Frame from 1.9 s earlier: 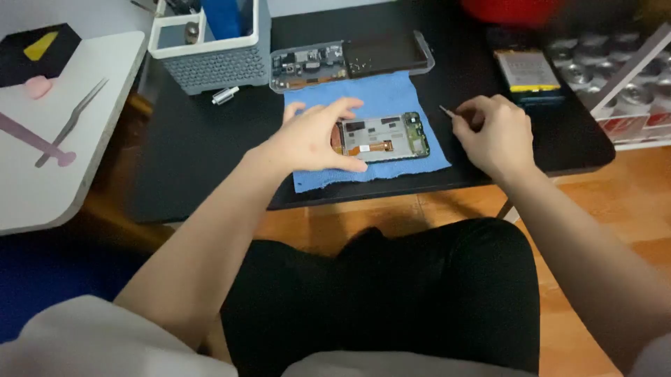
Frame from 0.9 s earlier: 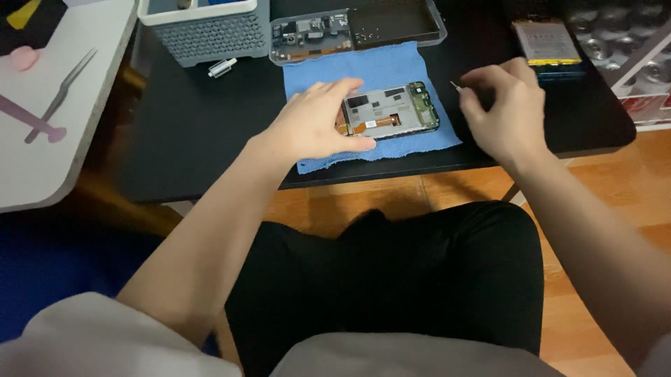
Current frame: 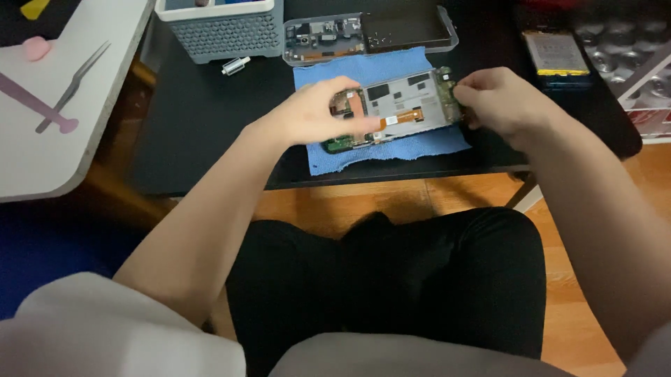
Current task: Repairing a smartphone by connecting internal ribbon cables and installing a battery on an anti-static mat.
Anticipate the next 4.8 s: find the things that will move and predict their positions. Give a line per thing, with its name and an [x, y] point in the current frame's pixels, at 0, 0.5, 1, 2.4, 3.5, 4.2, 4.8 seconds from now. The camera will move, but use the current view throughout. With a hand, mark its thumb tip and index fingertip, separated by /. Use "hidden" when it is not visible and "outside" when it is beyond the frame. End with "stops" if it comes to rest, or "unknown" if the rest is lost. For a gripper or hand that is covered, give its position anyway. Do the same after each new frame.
opened smartphone chassis: [392, 109] [376, 106] [376, 118] stops
orange ribbon cable with a bend: hidden hidden hidden [317, 56] [390, 110] [391, 114] [390, 117]
left hand: [379, 124]/[358, 85] [307, 86]/[322, 81] [318, 100]/[324, 96] [289, 43]/[292, 50] [352, 112]/[353, 116] stops
right hand: [457, 91]/[449, 104] [438, 94]/[438, 95] [438, 107]/[441, 108] [410, 127]/[414, 97] [437, 89]/[437, 96] [440, 92]/[436, 94] [429, 103]/[429, 94]

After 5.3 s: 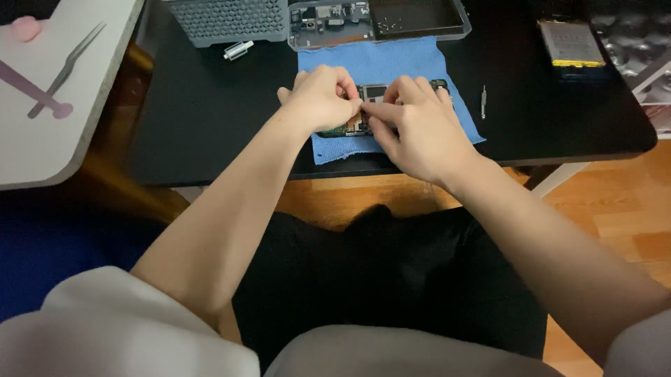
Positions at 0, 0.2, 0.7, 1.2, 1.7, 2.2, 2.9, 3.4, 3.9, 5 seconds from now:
left hand: [358, 99]/[358, 106] [340, 90]/[353, 102] [331, 88]/[341, 87] [331, 91]/[340, 88] [331, 91]/[339, 89] [332, 90]/[339, 89] [333, 90]/[340, 88] [333, 89]/[340, 90] [346, 97]/[364, 108] [365, 104]/[388, 97]
right hand: [372, 123]/[364, 104] [368, 120]/[363, 106] [359, 111]/[372, 119] [360, 121]/[343, 99] [335, 149]/[345, 105] [327, 157]/[349, 115] [338, 153]/[348, 109] [328, 158]/[352, 122] [462, 107]/[452, 86] [468, 104]/[454, 104]

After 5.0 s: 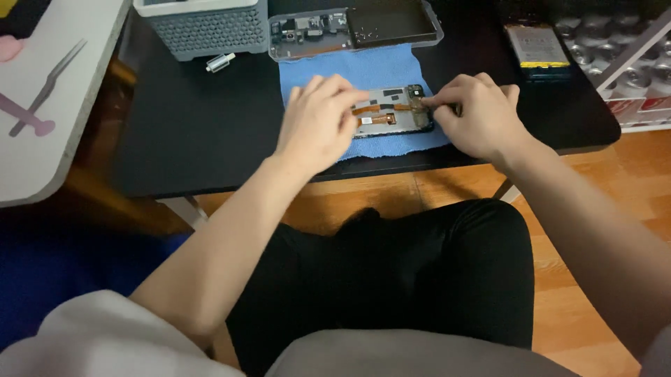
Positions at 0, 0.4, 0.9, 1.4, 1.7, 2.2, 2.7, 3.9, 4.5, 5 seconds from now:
left hand: [346, 111]/[368, 104] [402, 126]/[399, 108] [401, 132]/[391, 110] [381, 139]/[375, 113] [318, 120]/[324, 104] [335, 125]/[344, 120] [337, 124]/[345, 118] [332, 122]/[341, 116] [326, 122]/[338, 111] [328, 123]/[338, 107]
right hand: [443, 108]/[431, 109] [440, 121]/[430, 115] [443, 125]/[430, 114] [444, 126]/[428, 114] [446, 127]/[429, 112] [446, 129]/[428, 111] [442, 129]/[430, 111] [425, 102]/[431, 96] [355, 126]/[348, 119] [351, 123]/[355, 127]

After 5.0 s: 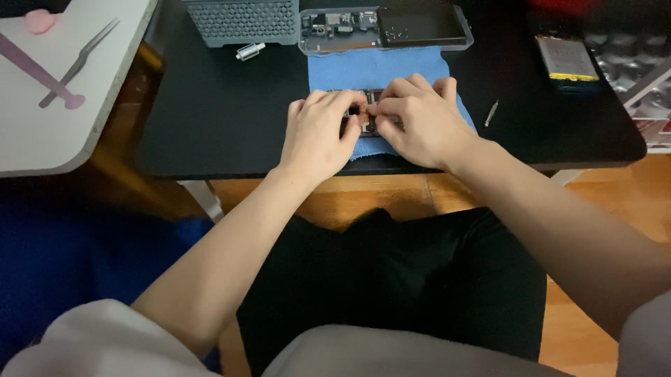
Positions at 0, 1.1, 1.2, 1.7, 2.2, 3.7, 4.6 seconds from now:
left hand: [355, 119]/[365, 104] [359, 115]/[368, 116] [364, 114]/[368, 115] [372, 101]/[366, 86] [379, 102]/[369, 81] [371, 105]/[370, 72] [369, 117]/[389, 83]
right hand: [378, 120]/[380, 125] [391, 120]/[383, 120] [393, 123]/[384, 121] [407, 121]/[401, 105] [434, 105]/[445, 84] [452, 103]/[449, 81] [455, 97]/[447, 79]

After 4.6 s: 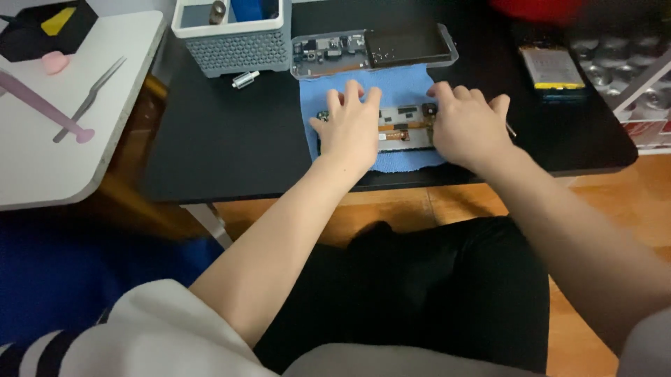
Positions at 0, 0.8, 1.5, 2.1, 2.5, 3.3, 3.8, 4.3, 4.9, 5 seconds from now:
straight orange ribbon cable: [342, 70] [342, 70] [336, 70] [399, 61] [377, 105] [402, 109] [396, 111] [393, 115] stops
left hand: [359, 136]/[376, 104] [313, 70]/[307, 73] [306, 73]/[306, 72] [379, 107]/[379, 115] [368, 87]/[373, 89] [329, 92]/[337, 95] [348, 112]/[352, 110] stops
right hand: [442, 113]/[433, 96] [453, 99]/[432, 89] [438, 105]/[419, 107] [387, 87]/[380, 107] [393, 117]/[384, 131] [442, 101]/[437, 101] [427, 101]/[427, 103] [424, 107]/[424, 108] stops

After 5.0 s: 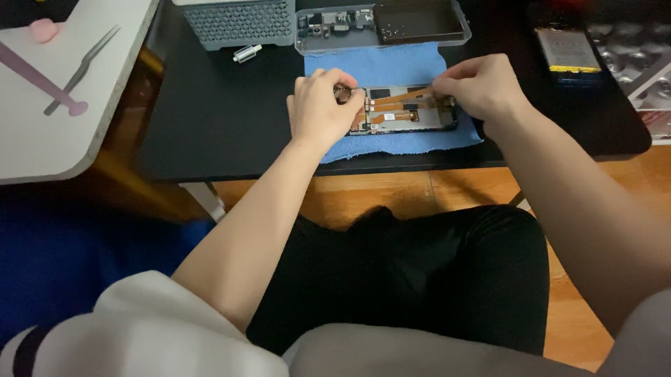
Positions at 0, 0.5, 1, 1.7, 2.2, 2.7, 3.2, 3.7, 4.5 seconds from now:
right hand: [432, 84]/[436, 84] [435, 85]/[437, 81] [440, 82]/[435, 85] [455, 68]/[438, 75] [441, 89]/[439, 90] [437, 101]/[438, 96] [444, 87]/[443, 84] [438, 91]/[439, 88] [436, 93]/[437, 91]

